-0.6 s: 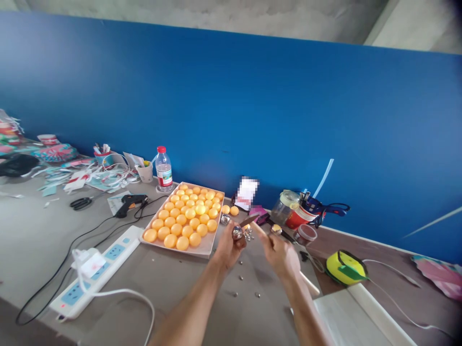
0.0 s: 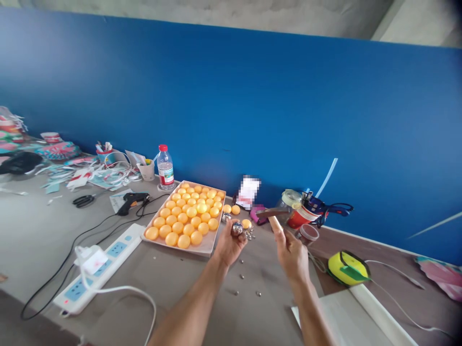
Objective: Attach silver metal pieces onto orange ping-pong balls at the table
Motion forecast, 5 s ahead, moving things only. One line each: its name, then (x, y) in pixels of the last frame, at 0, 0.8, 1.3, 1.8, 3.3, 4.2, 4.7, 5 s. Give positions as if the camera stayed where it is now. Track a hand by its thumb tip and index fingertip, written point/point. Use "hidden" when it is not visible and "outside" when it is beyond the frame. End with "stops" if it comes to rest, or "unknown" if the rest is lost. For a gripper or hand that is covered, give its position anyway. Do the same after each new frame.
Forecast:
wooden-handled hammer: (281, 236) (262, 240) (261, 241) (267, 240) (260, 241) (259, 240) (271, 240) (261, 241)
right hand: (272, 230)/(271, 241) (260, 236)/(262, 249) (261, 234)/(265, 247) (263, 232)/(266, 247) (260, 234)/(264, 247) (260, 234)/(264, 248) (265, 231)/(267, 245) (261, 234)/(265, 247)

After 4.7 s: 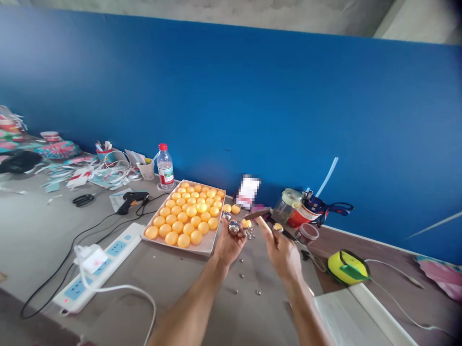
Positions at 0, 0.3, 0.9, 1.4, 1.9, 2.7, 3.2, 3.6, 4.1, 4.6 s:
wooden-handled hammer: (271, 239) (261, 240) (270, 238) (276, 236) (262, 240) (297, 260) (295, 261) stops
ball covered in silver studs: (234, 227) (231, 226) (234, 225) (234, 225) (234, 227) (240, 224) (239, 222) (241, 224) (245, 226) (247, 227)
left hand: (224, 217)/(233, 224) (223, 217)/(232, 224) (229, 216)/(236, 225) (230, 217)/(235, 222) (231, 218)/(239, 225) (245, 228)/(239, 216) (237, 220)/(236, 214) (241, 221)/(238, 215) (245, 224)/(243, 217) (247, 227)/(244, 218)
right hand: (265, 231)/(267, 244) (260, 234)/(265, 246) (261, 232)/(266, 246) (269, 230)/(272, 243) (260, 233)/(265, 245) (276, 242)/(281, 248) (277, 241)/(279, 242) (255, 240)/(250, 231) (255, 239)/(252, 241) (260, 231)/(258, 233)

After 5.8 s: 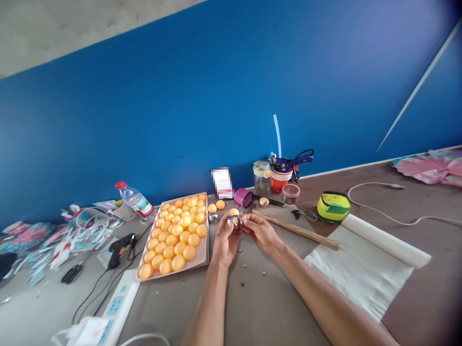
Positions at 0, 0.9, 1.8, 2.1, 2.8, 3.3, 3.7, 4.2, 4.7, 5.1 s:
left hand: (233, 223)/(230, 213) (236, 224)/(232, 213) (237, 225)/(233, 213) (230, 221)/(229, 213) (222, 219)/(223, 214) (223, 219)/(224, 213) (230, 221)/(228, 213) (234, 223)/(232, 213) unknown

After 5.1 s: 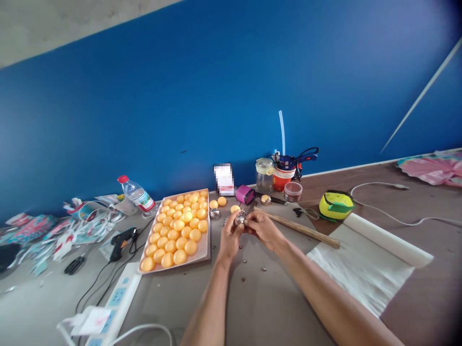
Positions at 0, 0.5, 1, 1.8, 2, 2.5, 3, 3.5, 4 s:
ball covered in silver studs: (240, 219) (232, 216) (233, 215) (232, 216) (233, 216) (235, 216) (235, 217) (233, 217) (226, 215)
left hand: (243, 225)/(238, 212) (229, 216)/(231, 214) (231, 216)/(232, 212) (231, 216)/(231, 211) (232, 217)/(232, 211) (237, 219)/(233, 210) (238, 221)/(234, 212) (232, 217)/(231, 212) (224, 215)/(222, 207)
right hand: (242, 220)/(248, 221) (247, 228)/(245, 227) (244, 226)/(243, 228) (248, 211)/(250, 215) (242, 218)/(241, 216) (240, 219)/(244, 223) (241, 219)/(245, 223) (244, 215)/(245, 219) (240, 229)/(239, 230)

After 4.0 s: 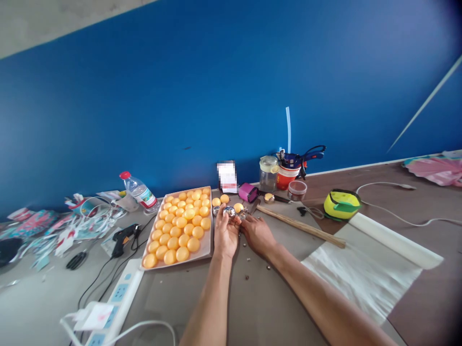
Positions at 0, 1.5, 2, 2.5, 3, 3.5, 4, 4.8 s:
ball covered in silver studs: (230, 212) (239, 213) (240, 216) (235, 214) (233, 215) (232, 217) stops
left hand: (228, 212)/(225, 204) (239, 216)/(237, 207) (242, 218)/(239, 209) (233, 214)/(232, 206) (234, 213)/(231, 206) (230, 214)/(231, 211) (226, 214)/(225, 213) (219, 211)/(227, 207)
right hand: (243, 226)/(241, 228) (244, 215)/(246, 220) (245, 216)/(250, 220) (253, 209)/(255, 215) (256, 216)/(252, 217) (254, 218)/(251, 218) (257, 219)/(254, 218) (258, 216)/(254, 216)

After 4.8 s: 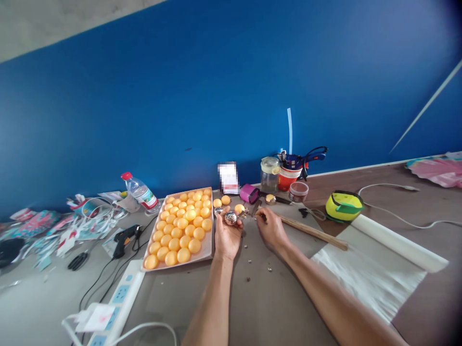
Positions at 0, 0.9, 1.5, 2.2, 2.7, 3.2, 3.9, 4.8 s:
wooden-handled hammer: (299, 226) (299, 226) (300, 228) (260, 221) (260, 232) (260, 228) (253, 234) (295, 229)
left hand: (220, 212)/(229, 208) (223, 213)/(233, 217) (219, 215)/(236, 219) (217, 214)/(232, 217) (218, 215)/(233, 217) (219, 215)/(234, 216) (216, 216)/(229, 221) (228, 216)/(221, 212)
right hand: (259, 217)/(255, 218) (257, 216)/(255, 213) (272, 215)/(273, 214) (253, 212)/(253, 215) (252, 223)/(255, 227) (254, 220)/(258, 225) (252, 226)/(256, 231) (270, 216)/(270, 215)

